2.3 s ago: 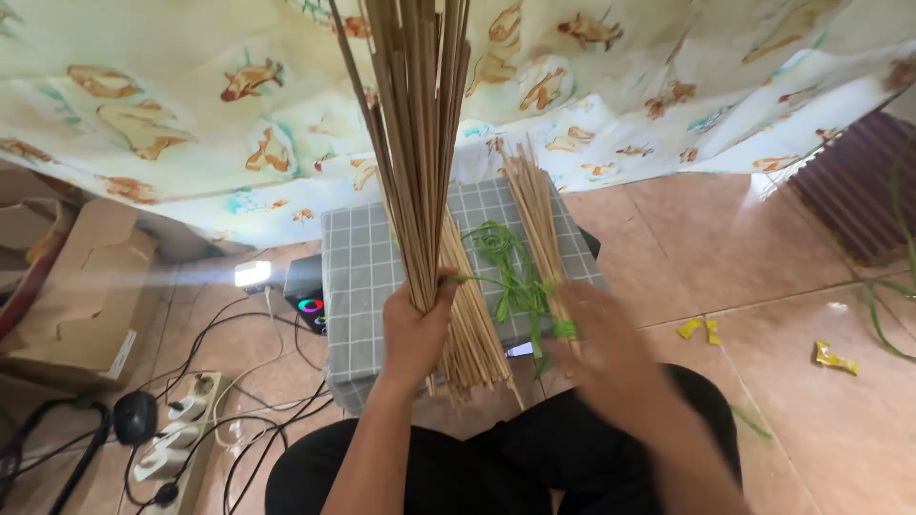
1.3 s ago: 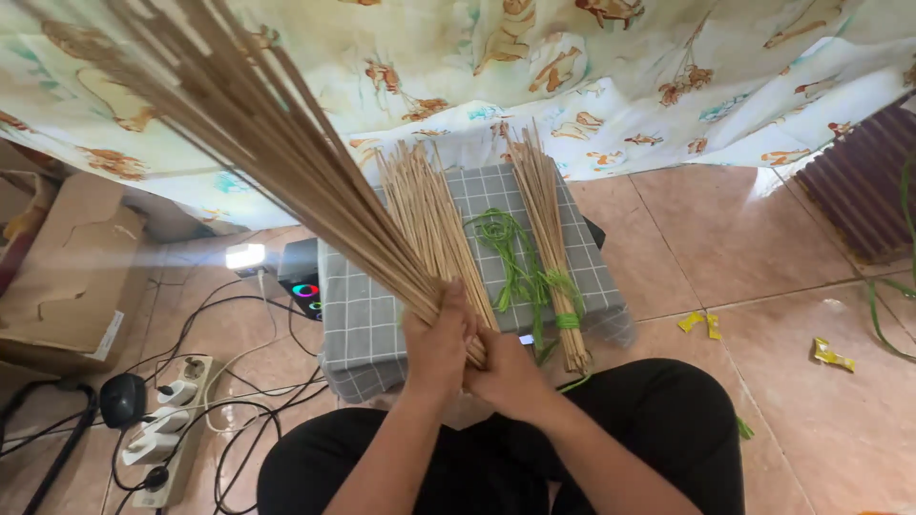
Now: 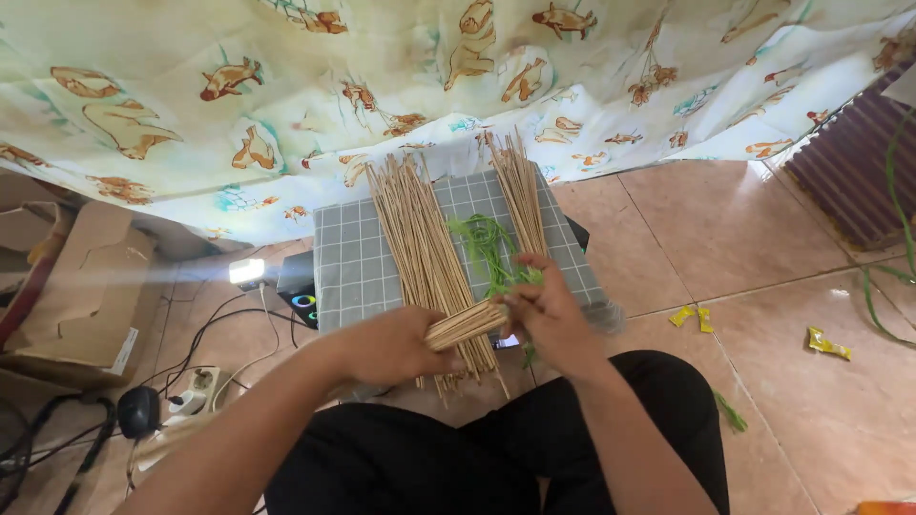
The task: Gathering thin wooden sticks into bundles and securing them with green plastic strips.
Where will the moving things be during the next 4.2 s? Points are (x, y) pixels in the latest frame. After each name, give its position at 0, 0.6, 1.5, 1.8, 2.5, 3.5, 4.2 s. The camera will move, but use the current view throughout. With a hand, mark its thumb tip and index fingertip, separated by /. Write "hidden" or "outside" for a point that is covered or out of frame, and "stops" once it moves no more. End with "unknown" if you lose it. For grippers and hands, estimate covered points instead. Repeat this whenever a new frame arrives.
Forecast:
bundle of thin wooden sticks: (444, 333) (377, 395) (245, 399) (229, 360) (249, 389) (223, 360) (251, 389)
green plastic strip: (515, 283) (441, 290) (524, 352) (493, 358) (515, 343) (493, 355) (513, 405)
left hand: (452, 368)/(439, 367) (479, 363)/(476, 325) (453, 359)/(442, 362) (453, 356)/(437, 365) (455, 353)/(448, 356) (442, 353)/(433, 359) (465, 391)/(457, 399)
right hand: (514, 301)/(516, 263) (468, 334)/(473, 319) (492, 347)/(479, 347) (530, 374)/(518, 362) (498, 409)/(497, 405) (537, 397)/(536, 389) (506, 347)/(502, 349)

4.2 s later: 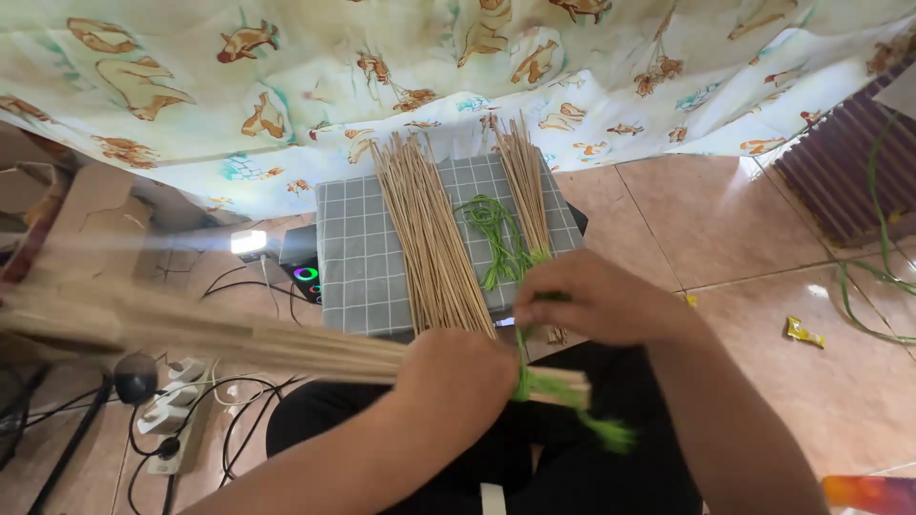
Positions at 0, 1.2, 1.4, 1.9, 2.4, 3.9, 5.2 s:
bundle of thin wooden sticks: (279, 348) (471, 373) (474, 371) (477, 381) (472, 401) (477, 390) (464, 379)
green plastic strip: (530, 379) (495, 253) (491, 267) (492, 273) (488, 265) (511, 270) (480, 279)
left hand: (482, 364)/(474, 372) (499, 255)/(507, 267) (487, 256)/(496, 268) (470, 263)/(488, 275) (498, 284)/(504, 294) (504, 286)/(507, 279) (464, 271)/(460, 282)
right hand: (527, 323)/(523, 325) (498, 281)/(492, 294) (496, 283)/(485, 294) (546, 256)/(502, 264) (501, 287)/(493, 283) (517, 267)/(520, 260) (536, 296)/(546, 321)

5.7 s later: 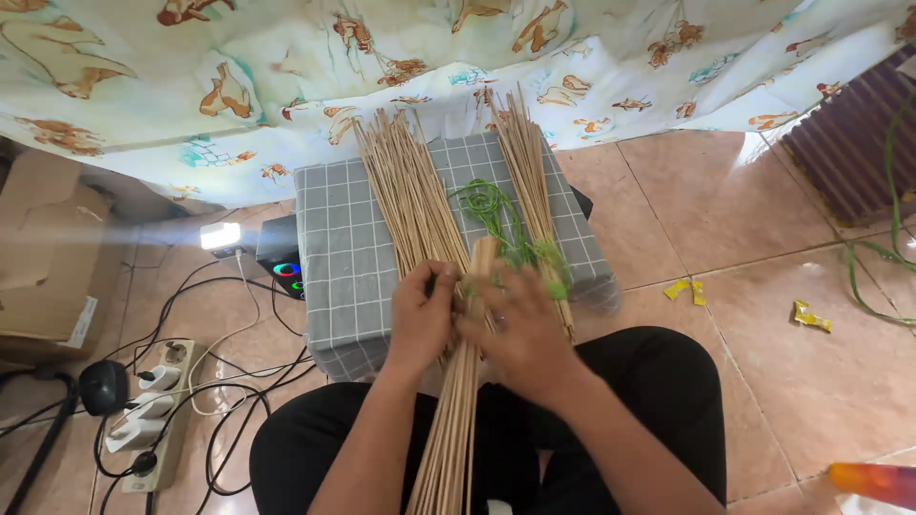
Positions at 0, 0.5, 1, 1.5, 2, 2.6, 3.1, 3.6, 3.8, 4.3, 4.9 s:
bundle of thin wooden sticks: (457, 393) (589, 191) (617, 207) (548, 187) (547, 198) stops
green plastic strip: (471, 293) (558, 322) (634, 347) (617, 279) (571, 279) stops
bundle of thin wooden sticks: hidden hidden hidden hidden hidden hidden (431, 230) (441, 233) (441, 235) (451, 241) (470, 243)
left hand: (448, 269)/(461, 283) (364, 250)/(362, 241) (414, 268)/(397, 256) (418, 276)/(393, 263) (429, 281)/(398, 263) (410, 283)/(393, 270) (424, 290)/(403, 269) (429, 293)/(399, 267) (427, 295)/(392, 264) (425, 297)/(388, 264) (419, 286)/(389, 263)
right hand: (476, 321)/(466, 319) (639, 275)/(659, 249) (637, 279)/(657, 245) (562, 245)/(574, 223) (565, 244)/(575, 226) (502, 307)/(515, 274) (445, 320)/(466, 275) (452, 321)/(474, 267) (455, 318)/(476, 266) (463, 329)/(488, 262) (479, 330)/(511, 264)

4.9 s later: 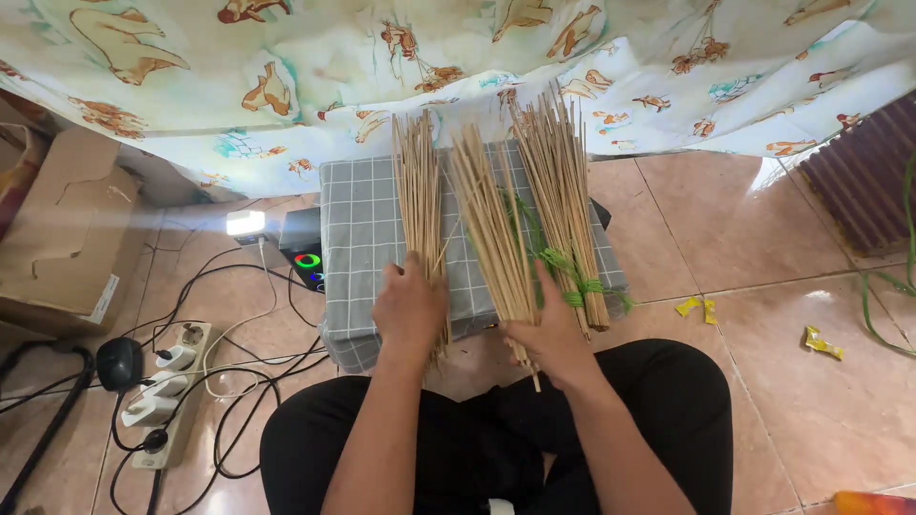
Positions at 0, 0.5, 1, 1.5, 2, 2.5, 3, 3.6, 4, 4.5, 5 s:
bundle of thin wooden sticks: (495, 243) (497, 242) (499, 239) (496, 232) (498, 233) (509, 227) (510, 220) (518, 214) (514, 214) (472, 221) (472, 174)
left hand: (439, 283)/(410, 258) (417, 263)/(413, 267) (405, 270)/(400, 274) (497, 282)/(486, 282) (496, 276)/(485, 278) (484, 273)/(477, 274) (481, 272)/(476, 272) (398, 260)/(392, 259) (400, 271)/(384, 267) (496, 271)/(499, 265) (495, 237)/(500, 264)
right hand: (500, 330)/(533, 267) (500, 329)/(534, 265) (504, 326)/(530, 265) (495, 324)/(521, 270) (500, 312)/(524, 268) (495, 311)/(526, 269) (493, 314)/(523, 268) (495, 311)/(532, 266) (492, 316)/(529, 270) (473, 359)/(488, 291) (551, 286)/(549, 276)

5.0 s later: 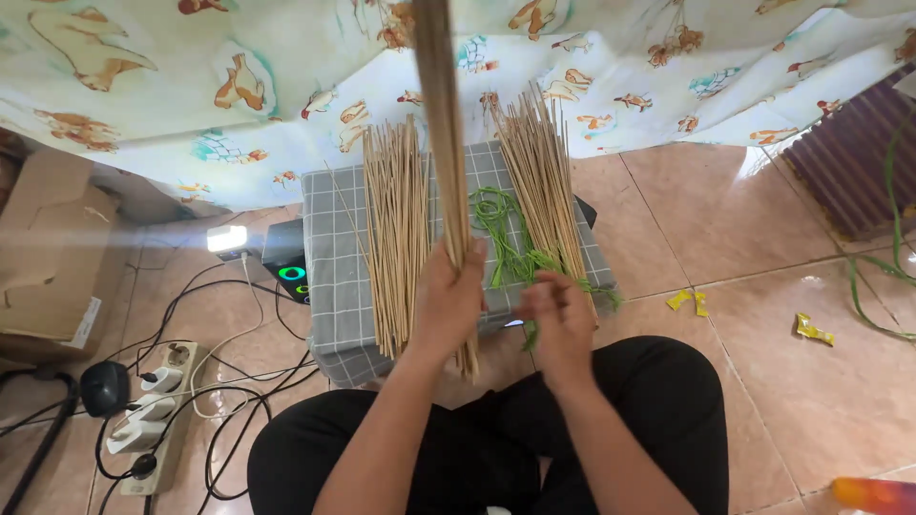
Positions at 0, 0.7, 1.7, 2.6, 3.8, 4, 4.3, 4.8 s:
bundle of thin wooden sticks: (449, 179) (473, 163) (516, 177) (521, 168) (506, 170) (478, 165) (428, 174) (355, 182)
left hand: (476, 241)/(482, 268) (485, 238)/(470, 264) (462, 266)/(447, 251) (391, 282)/(382, 292) (456, 288)/(481, 289) (475, 291)/(485, 275) (479, 286)/(467, 273) (443, 268)/(479, 266)
right hand: (537, 287)/(535, 277) (526, 292)/(516, 289) (490, 316)/(492, 294) (490, 309)/(490, 282) (482, 311)/(485, 288) (488, 301)/(500, 269) (481, 311)/(489, 258) (467, 358)/(471, 272)

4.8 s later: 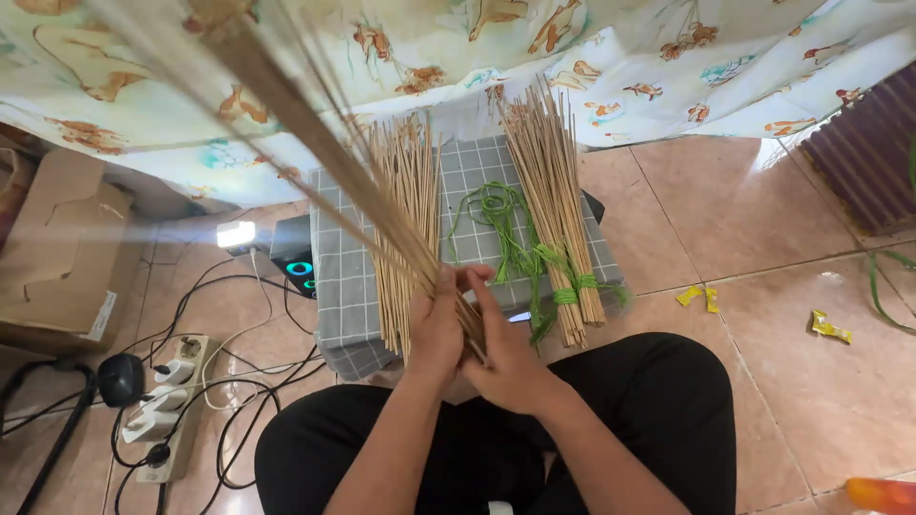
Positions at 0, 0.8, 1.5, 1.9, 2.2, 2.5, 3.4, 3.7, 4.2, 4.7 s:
bundle of thin wooden sticks: (358, 186) (330, 186) (335, 171) (342, 176) (381, 175) (412, 175) (413, 191) (386, 193) (335, 191) (331, 189)
green plastic strip: hidden hidden hidden hidden (489, 220) (480, 242) (491, 249) (484, 264) (525, 224) (549, 248)
left hand: (447, 271)/(484, 268) (450, 262)/(458, 269) (467, 276)/(473, 277) (431, 253)/(441, 261) (444, 262)/(453, 268) (469, 245)/(475, 264) (458, 267)/(467, 264) (448, 247)/(463, 251) (414, 236)/(428, 241) (408, 241)/(426, 242)
right hand: (473, 360)/(476, 274) (458, 348)/(461, 319) (497, 315)/(469, 302) (453, 282)/(467, 268) (478, 253)/(479, 249) (489, 260)/(482, 256) (503, 251)/(491, 246) (495, 274)/(480, 266) (644, 208)/(648, 203) (708, 246)/(728, 241)

